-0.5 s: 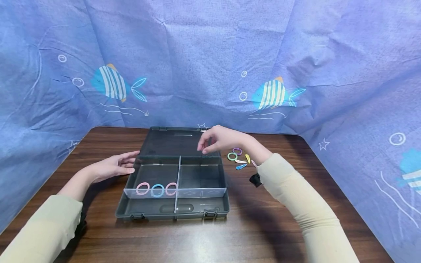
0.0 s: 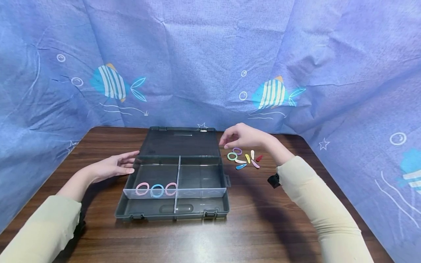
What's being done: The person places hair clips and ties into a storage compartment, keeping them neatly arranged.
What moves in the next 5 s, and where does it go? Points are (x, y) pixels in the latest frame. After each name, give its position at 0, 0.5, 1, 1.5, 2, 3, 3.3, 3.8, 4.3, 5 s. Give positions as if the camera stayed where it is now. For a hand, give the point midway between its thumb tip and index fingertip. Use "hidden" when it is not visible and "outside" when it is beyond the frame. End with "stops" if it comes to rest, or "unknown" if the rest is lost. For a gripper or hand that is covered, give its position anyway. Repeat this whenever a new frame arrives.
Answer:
green hair tie: (232, 156) (232, 156) (232, 156) (232, 156) (231, 156) (231, 157) (232, 155) (230, 151) (227, 147) (219, 142)
right hand: (223, 147) (234, 148) (234, 149) (232, 152) (232, 153) (231, 155) (231, 154) (229, 150) (225, 145) (218, 138)

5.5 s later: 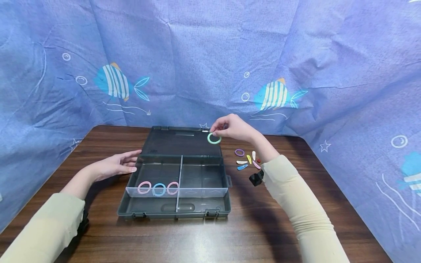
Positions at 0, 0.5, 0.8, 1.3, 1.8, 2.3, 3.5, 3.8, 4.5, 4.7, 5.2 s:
green hair tie: (214, 138) (203, 139) (195, 141) (181, 145) (168, 151) (160, 159) (149, 173) stops
right hand: (212, 134) (200, 135) (193, 137) (178, 142) (165, 147) (156, 156) (148, 168) (150, 169) (149, 171) (149, 171) (155, 166)

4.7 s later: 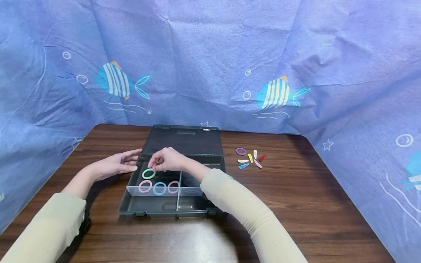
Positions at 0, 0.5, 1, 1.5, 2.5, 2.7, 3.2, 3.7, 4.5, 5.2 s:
right hand: (150, 170) (155, 165) (164, 152) (180, 140) (227, 130) (235, 132) (243, 137) (245, 141) (244, 148) (244, 151)

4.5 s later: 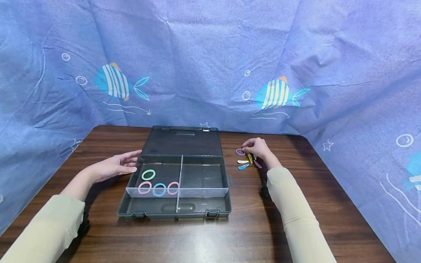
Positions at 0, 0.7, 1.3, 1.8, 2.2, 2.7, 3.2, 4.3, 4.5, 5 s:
purple hair tie: (241, 152) (241, 153) (240, 150) (239, 145) (238, 140) (234, 135) (229, 129) (199, 128) (193, 129) (179, 136)
right hand: (244, 149) (243, 151) (242, 148) (241, 144) (239, 139) (236, 133) (230, 127) (199, 123) (193, 124) (179, 132)

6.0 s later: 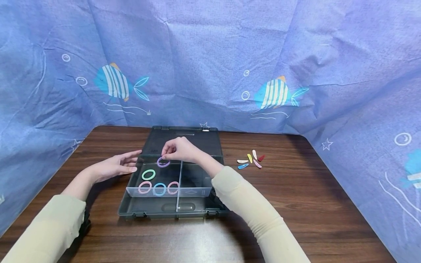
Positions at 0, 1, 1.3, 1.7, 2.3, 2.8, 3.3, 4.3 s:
purple hair tie: (164, 161) (162, 173) stops
right hand: (162, 158) (160, 169) (160, 170) (159, 170) (161, 165) (173, 154) (201, 148) (235, 150)

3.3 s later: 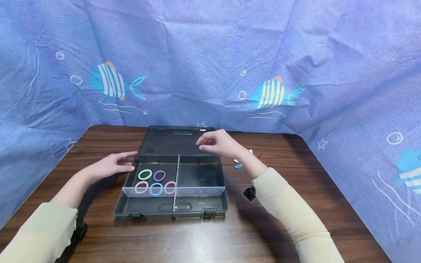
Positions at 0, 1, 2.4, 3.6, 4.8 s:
white hair clip: (237, 161) (237, 161) (238, 161) (238, 160) (234, 152)
right hand: (198, 148) (232, 149) (238, 160) (238, 161) (232, 152)

